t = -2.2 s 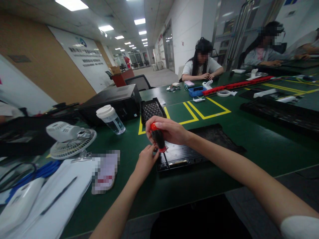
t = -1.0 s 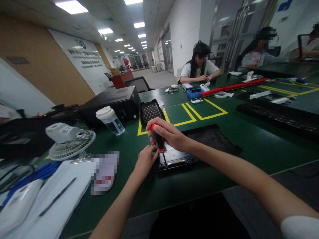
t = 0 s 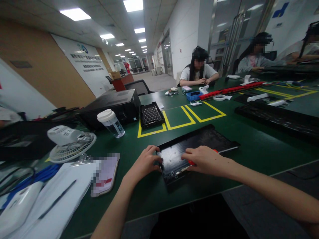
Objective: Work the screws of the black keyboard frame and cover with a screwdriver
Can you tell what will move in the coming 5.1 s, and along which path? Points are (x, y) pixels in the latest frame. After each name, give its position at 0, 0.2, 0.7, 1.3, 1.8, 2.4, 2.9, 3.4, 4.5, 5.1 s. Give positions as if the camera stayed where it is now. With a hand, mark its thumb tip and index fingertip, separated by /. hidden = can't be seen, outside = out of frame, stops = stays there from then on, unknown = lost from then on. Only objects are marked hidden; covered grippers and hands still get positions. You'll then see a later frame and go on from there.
red and black screwdriver: (192, 160) (228, 159) (250, 185) (234, 157) (225, 157) (261, 178) (281, 154) hidden (242, 163) (218, 183)
smooth black keyboard cover: (196, 150) (193, 152) (188, 147) (183, 127) (177, 114) (175, 109) stops
black keyboard frame with circuit board: (281, 121) (281, 121) (281, 121) (281, 121) (281, 121) (281, 121) (281, 121) (293, 121) (253, 143) (205, 154)
left hand: (159, 168)/(162, 164) (170, 178)/(169, 172) (183, 177)/(184, 177) (183, 146)/(186, 145) (180, 126)/(181, 125) (177, 119)/(177, 120) (174, 120)/(177, 117) (184, 143)/(184, 141) (178, 186)/(181, 176) (190, 201)/(184, 177)
right hand: (189, 168)/(187, 162) (199, 165)/(195, 162) (209, 185)/(206, 175) (208, 151)/(198, 145) (200, 157)/(195, 155) (230, 174)/(217, 171) (269, 152)/(269, 145) (293, 134)/(303, 135) (239, 162)/(241, 162) (189, 174)/(187, 176)

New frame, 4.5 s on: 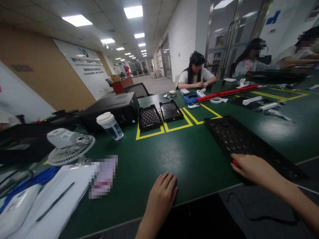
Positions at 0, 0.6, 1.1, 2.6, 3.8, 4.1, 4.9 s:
red and black screwdriver: (236, 163) (212, 183) (188, 172) (201, 136) stops
black keyboard frame with circuit board: (242, 144) (198, 154) (177, 151) (172, 150) (174, 150) (173, 150) (170, 150)
left hand: (175, 187)/(177, 177) (186, 201)/(180, 177) (169, 188)/(160, 169) (160, 188)/(163, 179) (171, 160)/(172, 159) (172, 160)/(174, 158) (176, 162)/(177, 159)
right hand: (233, 162)/(235, 163) (185, 174)/(182, 177) (164, 169)/(163, 171) (203, 113)/(205, 117) (202, 118)/(205, 121) (202, 118)/(206, 121) (210, 118)/(212, 122)

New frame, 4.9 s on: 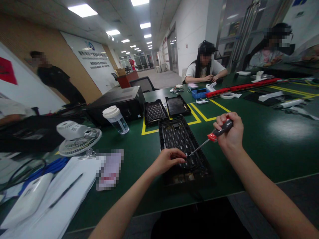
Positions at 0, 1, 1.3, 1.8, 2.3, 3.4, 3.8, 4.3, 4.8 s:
red and black screwdriver: (213, 137) (213, 140) (212, 143) (213, 143) (214, 142) (203, 146) (199, 148) (197, 149) (189, 149)
left hand: (186, 161)/(186, 158) (184, 160)/(186, 158) (185, 162)/(187, 161) (184, 162)/(188, 160) (176, 149)/(180, 148) (172, 152)/(174, 151) stops
right hand: (229, 115)/(231, 119) (233, 119)/(234, 122) (236, 124)/(234, 125) (240, 123)/(235, 127) (239, 121)/(238, 125) (212, 123)/(212, 126) (204, 129)/(206, 131) (201, 131)/(204, 132) (183, 138)/(182, 135)

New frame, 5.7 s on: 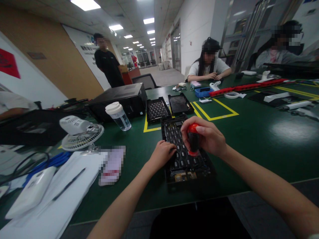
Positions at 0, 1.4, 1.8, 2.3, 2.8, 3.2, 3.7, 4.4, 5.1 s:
red and black screwdriver: (193, 145) (200, 151) (197, 149) (194, 146) (193, 146) (194, 145) (194, 146) (194, 144) (194, 142)
right hand: (196, 129)/(185, 130) (197, 139)/(192, 136) (189, 139)/(192, 138) (179, 132)/(190, 133) (194, 124)/(194, 131) (190, 123)/(196, 131) (187, 128)/(190, 133) (198, 123)/(192, 128) (199, 124)/(187, 120)

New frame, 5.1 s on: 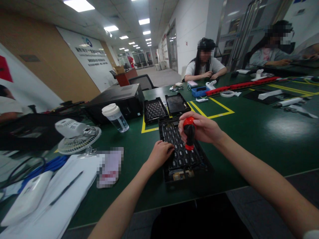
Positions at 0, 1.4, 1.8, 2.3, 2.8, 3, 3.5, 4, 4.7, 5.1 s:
red and black screwdriver: (189, 140) (188, 145) (191, 145) (191, 147) (191, 147) (190, 147) (188, 147) (189, 144) stops
right hand: (193, 123)/(182, 119) (187, 135)/(179, 130) (186, 136)/(182, 130) (185, 138)/(184, 131) (182, 137)/(184, 133) (181, 137)/(183, 134) (178, 136)/(181, 133) (191, 129)/(181, 130) (190, 124)/(183, 125) (190, 129)/(185, 130)

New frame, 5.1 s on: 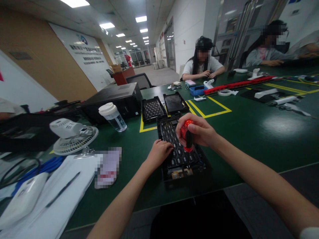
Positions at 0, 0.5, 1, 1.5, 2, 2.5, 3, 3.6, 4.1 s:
right hand: (188, 128)/(183, 128) (182, 132)/(176, 131) (179, 133)/(176, 130) (176, 132)/(177, 131) (175, 133)/(176, 130) (177, 129)/(179, 129) (179, 125)/(184, 130) (177, 124)/(186, 129) (190, 123)/(185, 129)

